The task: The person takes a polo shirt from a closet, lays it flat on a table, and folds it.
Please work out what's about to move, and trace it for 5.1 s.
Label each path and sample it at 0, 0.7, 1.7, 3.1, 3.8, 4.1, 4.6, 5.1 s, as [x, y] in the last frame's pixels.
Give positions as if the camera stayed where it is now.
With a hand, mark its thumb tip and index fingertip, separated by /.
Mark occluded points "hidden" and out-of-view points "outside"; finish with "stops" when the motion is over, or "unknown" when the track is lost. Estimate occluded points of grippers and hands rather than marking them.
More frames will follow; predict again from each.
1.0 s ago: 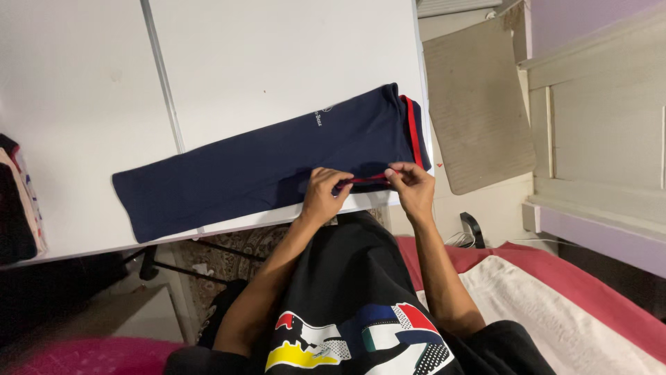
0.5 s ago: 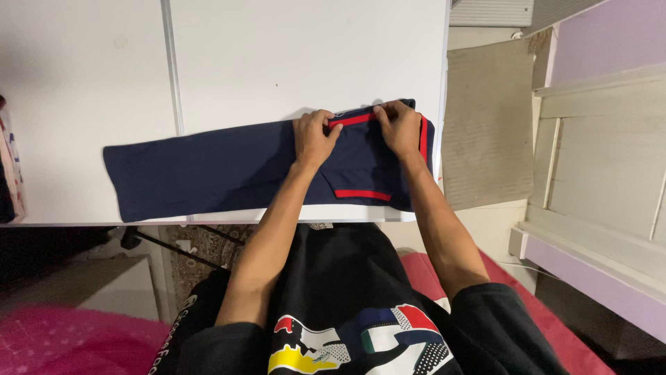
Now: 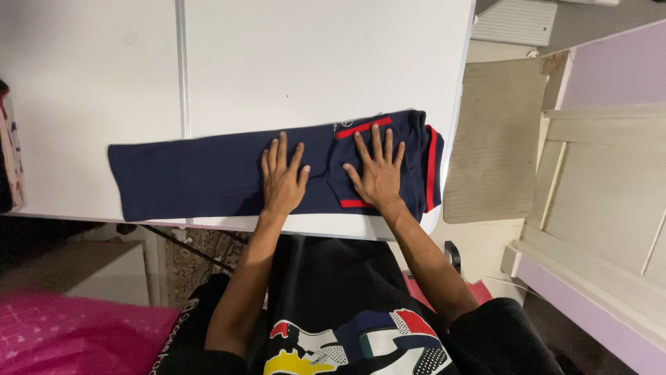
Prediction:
navy polo shirt with red trim: [291, 172] [319, 116] [305, 143] [365, 99] [326, 141] [314, 161] [305, 175] [329, 137]
left hand: [308, 167]/[300, 144] [212, 212]/[196, 229] [181, 242]/[161, 205] [281, 110]/[277, 95] [252, 208]/[249, 203] [251, 245]/[264, 222] [249, 226]/[253, 214] [316, 88]/[310, 81]
right hand: [344, 165]/[357, 133] [342, 99]/[343, 66] [230, 245]/[216, 230] [358, 162]/[380, 149] [307, 243]/[301, 214] [303, 258]/[296, 238] [319, 255]/[324, 243] [373, 125]/[382, 121]

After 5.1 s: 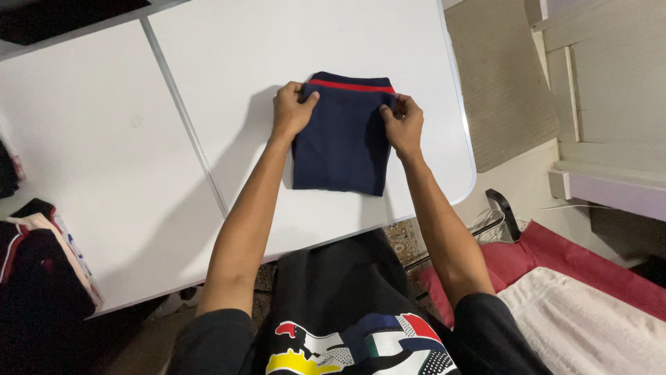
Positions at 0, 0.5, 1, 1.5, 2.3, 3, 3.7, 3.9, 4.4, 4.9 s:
navy polo shirt with red trim: [346, 133] [345, 131] [343, 130] [332, 148] [305, 180] [294, 199] [278, 233] [217, 250] [1, 313] [6, 286]
left hand: [317, 93]/[308, 90] [340, 133]/[339, 105] [304, 156]/[283, 148] [300, 167]/[301, 174] [250, 185]/[273, 168] [283, 219]/[276, 217] [253, 250]/[242, 244] [192, 270]/[183, 263] outside outside
right hand: [383, 105]/[389, 97] [342, 133]/[351, 102] [334, 171]/[350, 133] [331, 189]/[320, 163] [338, 187]/[329, 176] [327, 186]/[330, 157] [308, 223]/[291, 181] [249, 243]/[228, 209] [55, 317]/[31, 288] [31, 314]/[21, 280]

